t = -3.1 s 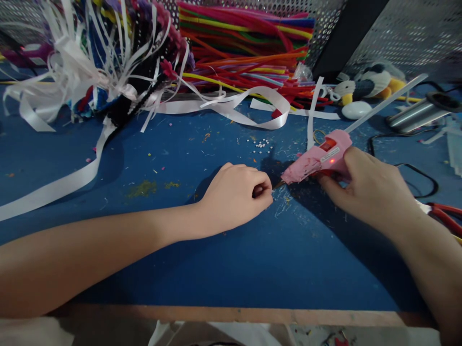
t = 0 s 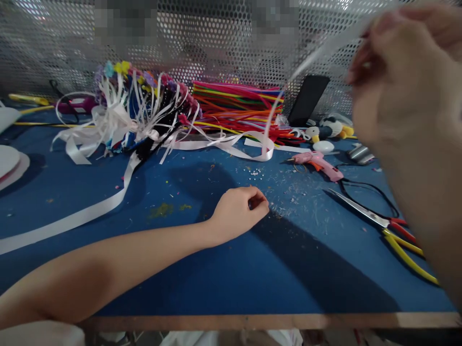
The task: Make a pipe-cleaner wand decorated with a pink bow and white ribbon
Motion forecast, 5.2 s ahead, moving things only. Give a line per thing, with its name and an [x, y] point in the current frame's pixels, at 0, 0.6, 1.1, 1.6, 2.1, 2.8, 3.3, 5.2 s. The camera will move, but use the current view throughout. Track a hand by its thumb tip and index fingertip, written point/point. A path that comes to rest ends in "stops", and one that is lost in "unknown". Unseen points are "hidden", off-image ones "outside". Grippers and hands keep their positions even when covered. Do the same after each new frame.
pink hot glue gun: [316, 161] [316, 161] [316, 161] [316, 161] [316, 161] [316, 161] [305, 159] [306, 152]

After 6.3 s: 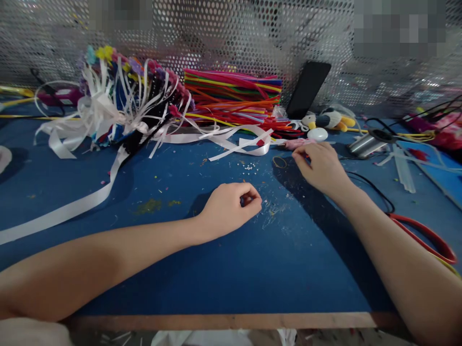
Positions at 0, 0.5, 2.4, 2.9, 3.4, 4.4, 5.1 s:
pink hot glue gun: [299, 144] [298, 144] [298, 144] [297, 144] [296, 144] [296, 144] [308, 148]
left hand: [259, 201]/[258, 207] [259, 201]/[258, 207] [245, 176]/[244, 184] [244, 177]/[244, 184] [250, 182]/[247, 189] stops

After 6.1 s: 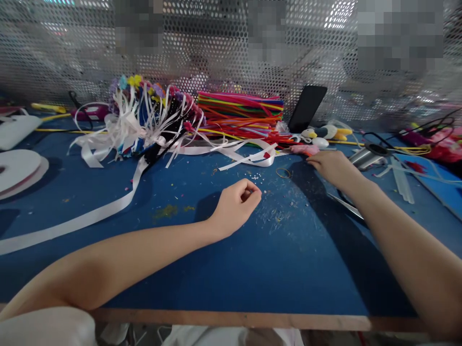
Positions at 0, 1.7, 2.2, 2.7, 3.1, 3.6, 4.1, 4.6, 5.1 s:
left hand: [260, 194]/[258, 199] [260, 195]/[258, 200] [260, 196]/[258, 201] [261, 196]/[259, 200] [262, 195]/[260, 201] [261, 196]/[259, 201] [262, 195]/[260, 200] [265, 198]/[263, 201] [269, 199]/[267, 202]
right hand: [308, 163]/[304, 164] [297, 148]/[294, 152] unknown

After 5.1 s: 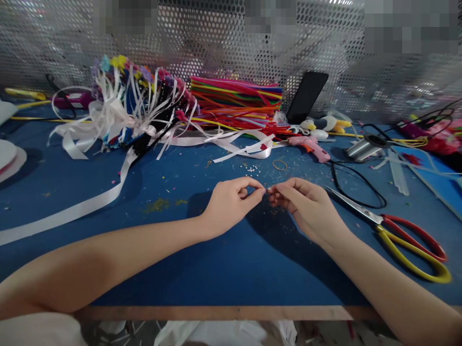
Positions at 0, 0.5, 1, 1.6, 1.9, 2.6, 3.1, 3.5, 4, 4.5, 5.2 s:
scissors with red and yellow handles: [380, 223] [380, 223] [380, 223] [380, 223] [380, 223] [373, 214] [340, 214] [336, 214] [335, 219] [331, 207] [325, 185]
tiny pearl bead: [266, 190] [266, 191] [265, 191] [263, 184] [262, 181] [263, 182] [264, 184] [265, 186] [267, 189] stops
left hand: [264, 192]/[263, 195] [263, 192]/[262, 196] [263, 192]/[263, 196] [263, 184]/[260, 189] [262, 181]/[259, 186] [264, 183]/[260, 188] [265, 186]/[261, 189] [264, 187]/[262, 190] [267, 191]/[264, 194] stops
right hand: [276, 184]/[279, 193] [278, 184]/[280, 192] [279, 183]/[280, 192] [307, 166]/[294, 166] [389, 218]/[388, 224] [360, 232]/[374, 210] [326, 230]/[337, 216] [326, 229]/[333, 210] [324, 237]/[333, 216] unknown

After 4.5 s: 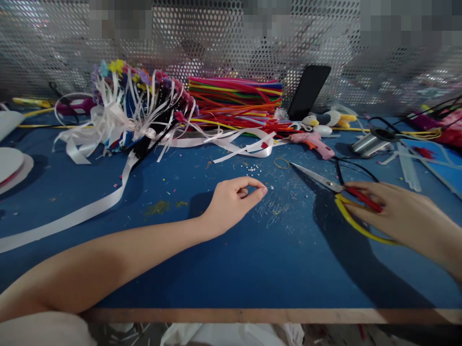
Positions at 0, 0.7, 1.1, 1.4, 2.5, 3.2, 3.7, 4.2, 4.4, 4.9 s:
scissors with red and yellow handles: [335, 207] [327, 184] stops
tiny pearl bead: [267, 189] [270, 191] [271, 194] [272, 194] [272, 195] [273, 198] [275, 193] [276, 196] stops
left hand: [267, 191]/[265, 195] [269, 193]/[268, 197] [270, 195]/[269, 199] [270, 195]/[270, 199] [272, 196]/[269, 197] [274, 199]/[272, 200] [275, 196]/[272, 196] [275, 196]/[271, 197] [275, 199]/[272, 199] [274, 199]/[271, 204]

